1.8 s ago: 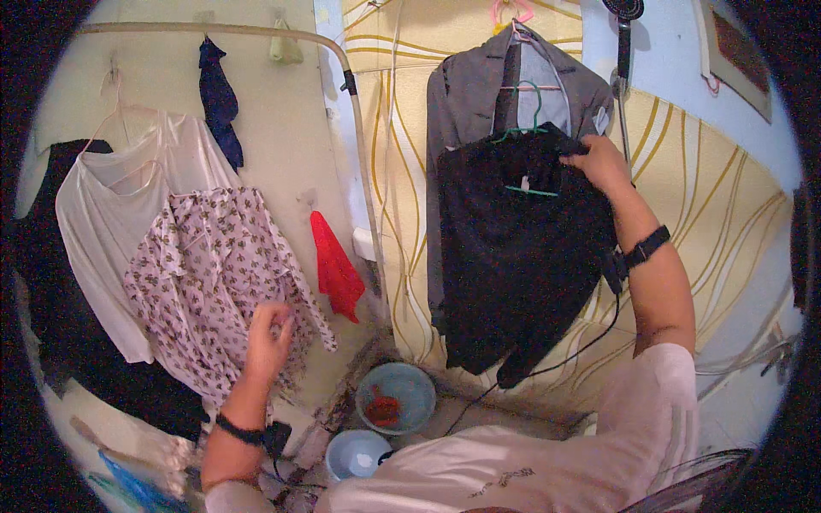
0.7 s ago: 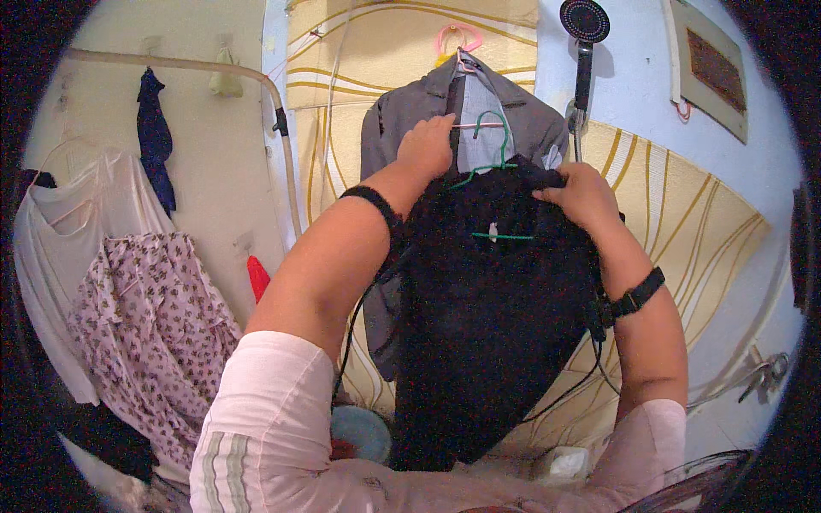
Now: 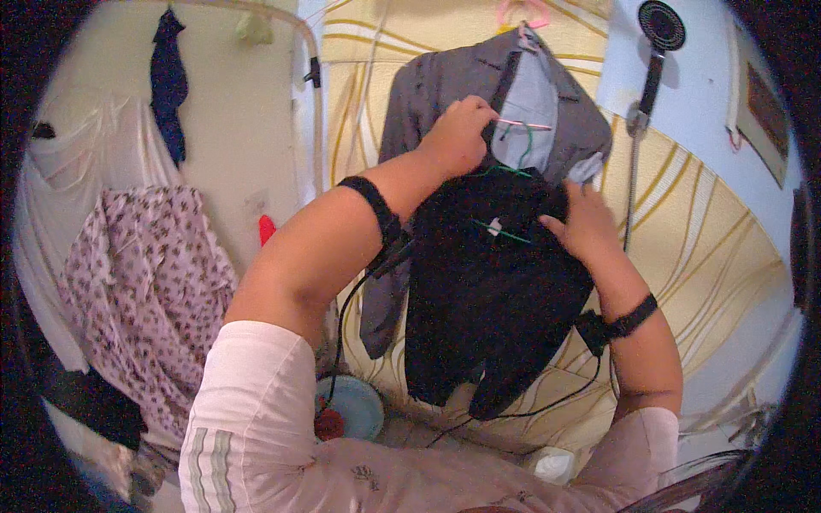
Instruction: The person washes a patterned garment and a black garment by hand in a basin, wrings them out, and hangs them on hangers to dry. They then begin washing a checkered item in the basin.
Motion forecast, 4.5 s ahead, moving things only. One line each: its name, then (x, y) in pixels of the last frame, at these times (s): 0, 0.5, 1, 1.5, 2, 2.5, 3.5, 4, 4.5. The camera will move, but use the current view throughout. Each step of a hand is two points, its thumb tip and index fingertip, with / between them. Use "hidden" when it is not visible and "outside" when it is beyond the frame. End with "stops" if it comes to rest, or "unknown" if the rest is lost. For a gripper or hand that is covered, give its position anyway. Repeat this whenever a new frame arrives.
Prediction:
black garment on green hanger: (491, 289) (458, 290) (458, 290) hidden hidden hidden hidden hidden hidden
gray blazer on pink hanger: (488, 115) (425, 135) (425, 135) hidden hidden hidden hidden hidden hidden
left hand: (472, 138)/(490, 121) (278, 389)/(287, 388) outside unknown
right hand: (553, 218)/(566, 190) (505, 371)/(504, 369) (376, 404)/(373, 402) (225, 374)/(223, 373) (146, 472)/(143, 471) unknown

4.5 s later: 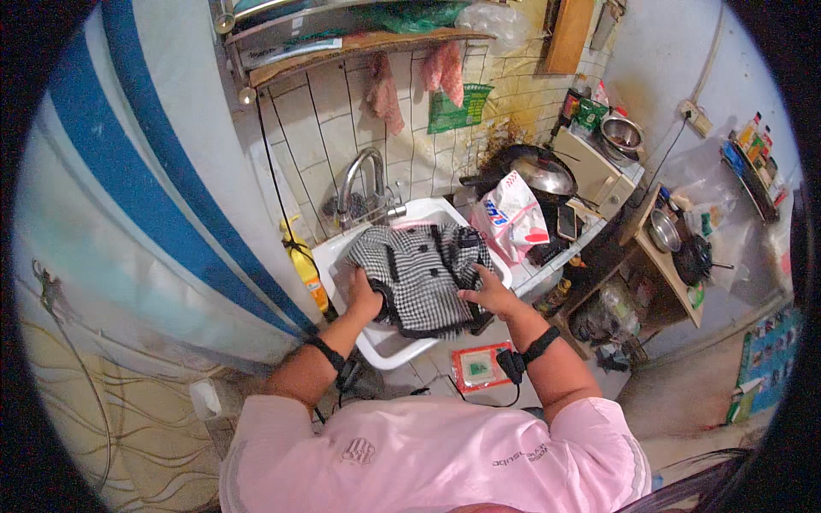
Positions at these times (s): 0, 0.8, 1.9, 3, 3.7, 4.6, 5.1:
black-and-white checkered garment: (421, 276) (423, 286) (407, 289) stops
left hand: (379, 289)/(365, 260) (417, 314)/(405, 303) (388, 234)/(375, 229) (422, 317)/(414, 287) (411, 304)/(410, 290) (431, 318)/(421, 329) (429, 313)/(421, 319)
right hand: (462, 294)/(474, 268) (407, 231)/(400, 212) (410, 308)/(394, 284) (438, 300)/(417, 273) (429, 287)/(415, 264) (424, 271)/(420, 257) (420, 267)/(415, 260)

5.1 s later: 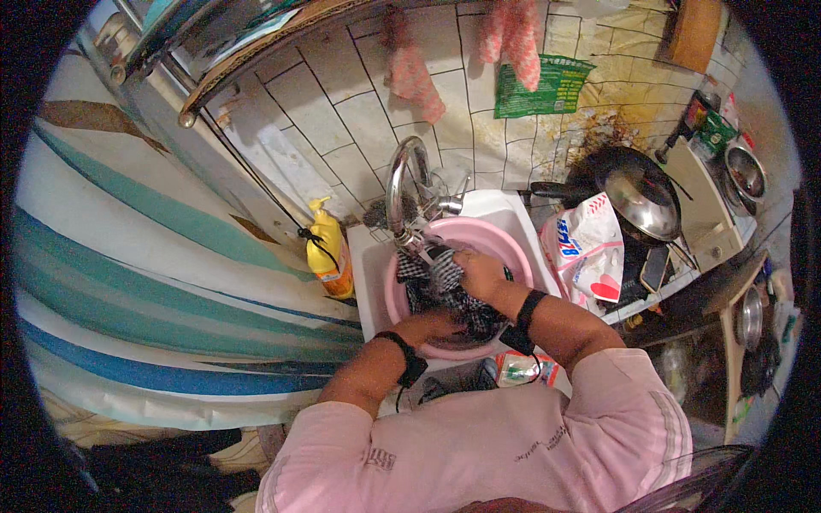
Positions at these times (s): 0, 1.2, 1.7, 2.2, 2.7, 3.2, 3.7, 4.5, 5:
black-and-white checkered garment: (446, 292) (449, 299) (453, 294) (468, 290) (461, 290) (461, 286) (469, 292) stops
left hand: (462, 324)/(456, 324) (438, 305)/(457, 274) (446, 294)/(448, 266) (450, 292)/(438, 265) (444, 306)/(459, 275) (453, 284)/(453, 268) (450, 307)/(455, 285) (383, 234)/(386, 243) (413, 317)/(415, 307)
right hand: (458, 279)/(455, 268) (468, 305)/(465, 270) (463, 276)/(457, 251) (474, 332)/(463, 298) (469, 311)/(469, 264) (471, 286)/(466, 267) (453, 212)/(471, 180) (606, 301)/(605, 300) (574, 273)/(579, 263)

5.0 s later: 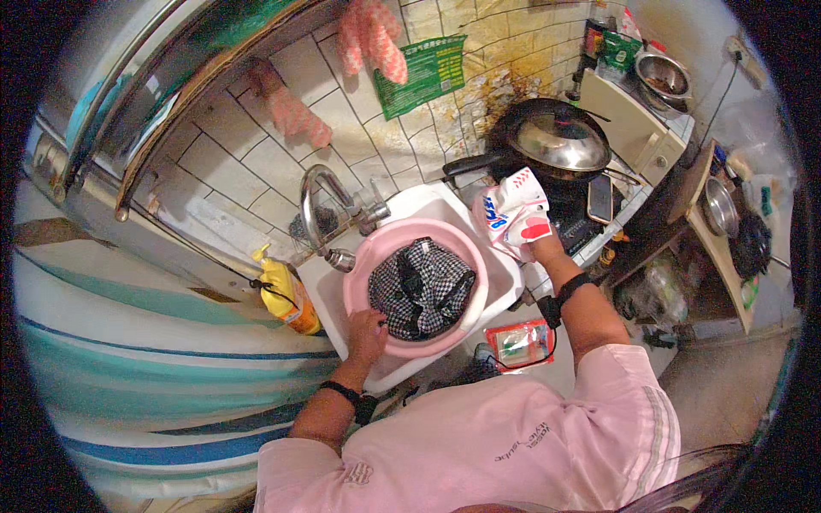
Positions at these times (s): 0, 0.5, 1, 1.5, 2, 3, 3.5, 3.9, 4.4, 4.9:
round dark stool: hidden hidden (562, 449) (550, 432) hidden hidden hidden hidden hidden hidden
left hand: (384, 329)/(382, 319) (380, 332)/(377, 321) (392, 336)/(393, 320) (368, 341)/(357, 323) (331, 360)/(316, 348) (360, 354)/(339, 345) (363, 348)/(350, 338) (364, 341)/(348, 333) (359, 340)/(343, 333) (360, 334)/(347, 326)
right hand: (521, 236)/(524, 225) (579, 273)/(582, 259) (600, 418)/(599, 417) (565, 409)/(567, 408) (545, 392)/(545, 394) (569, 359)/(570, 361) (584, 303)/(584, 304) (619, 254)/(618, 246) (620, 407)/(614, 399) (622, 397)/(614, 385)

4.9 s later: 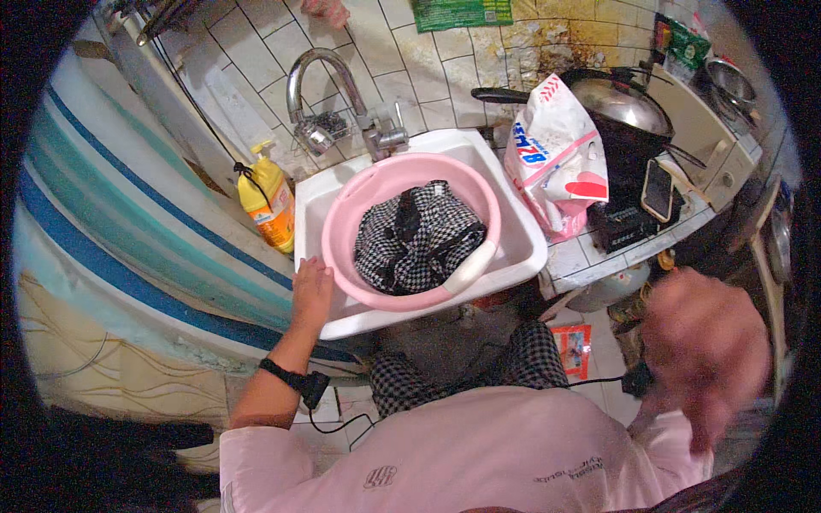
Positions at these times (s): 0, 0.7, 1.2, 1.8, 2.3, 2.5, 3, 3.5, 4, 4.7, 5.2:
black-and-white checkered garment: (417, 239) (417, 239) (417, 239) (417, 239) (417, 239) (417, 239) (417, 239) (400, 241) (416, 239) (418, 239) (396, 251)
white and pink detergent bag: (555, 156) (535, 155) (546, 168) (541, 170) (542, 171) (545, 155) stops
small clear detergent scoop: hidden hidden hidden hidden hidden (599, 153) (411, 153) hidden hidden hidden hidden
left hand: (328, 272)/(319, 261) (329, 274)/(319, 267) (332, 270)/(322, 265) (333, 268)/(322, 264) (334, 267)/(325, 265) (335, 266)/(326, 264) (335, 262)/(328, 261) (326, 264)/(315, 259) (428, 200)/(424, 201) (413, 238)/(409, 219) (383, 246)/(379, 231)
right hand: (678, 430)/(663, 405) (552, 188)/(545, 174) (557, 178)/(550, 169) (539, 200)/(538, 189) (554, 174)/(555, 154) (599, 151)/(593, 146) (412, 146)/(417, 144) (453, 239)/(446, 208) (464, 244)/(460, 231) (443, 235)/(447, 230) (427, 243)/(423, 229)

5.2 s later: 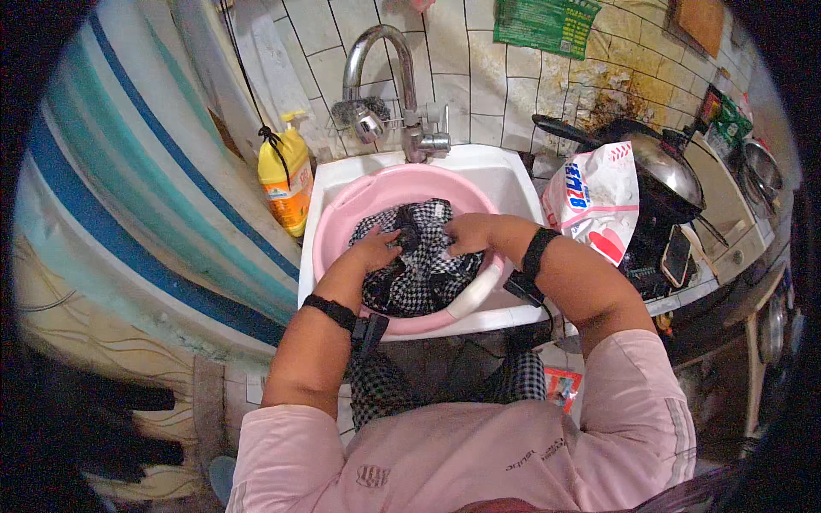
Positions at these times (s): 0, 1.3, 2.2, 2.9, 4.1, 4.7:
black-and-white checkered garment: (417, 259) (417, 255) (431, 255) (433, 272) (421, 248) (421, 248)
left hand: (403, 250)/(401, 233) (412, 261)/(387, 273) (416, 206)/(412, 200) (419, 236)/(422, 218) (386, 184)/(393, 194) (387, 198)/(364, 180)
right hand: (451, 259)/(449, 243) (484, 250)/(471, 200) (438, 237)/(429, 208) (429, 266)/(426, 215) (419, 206)/(435, 202) (434, 205)/(439, 208)

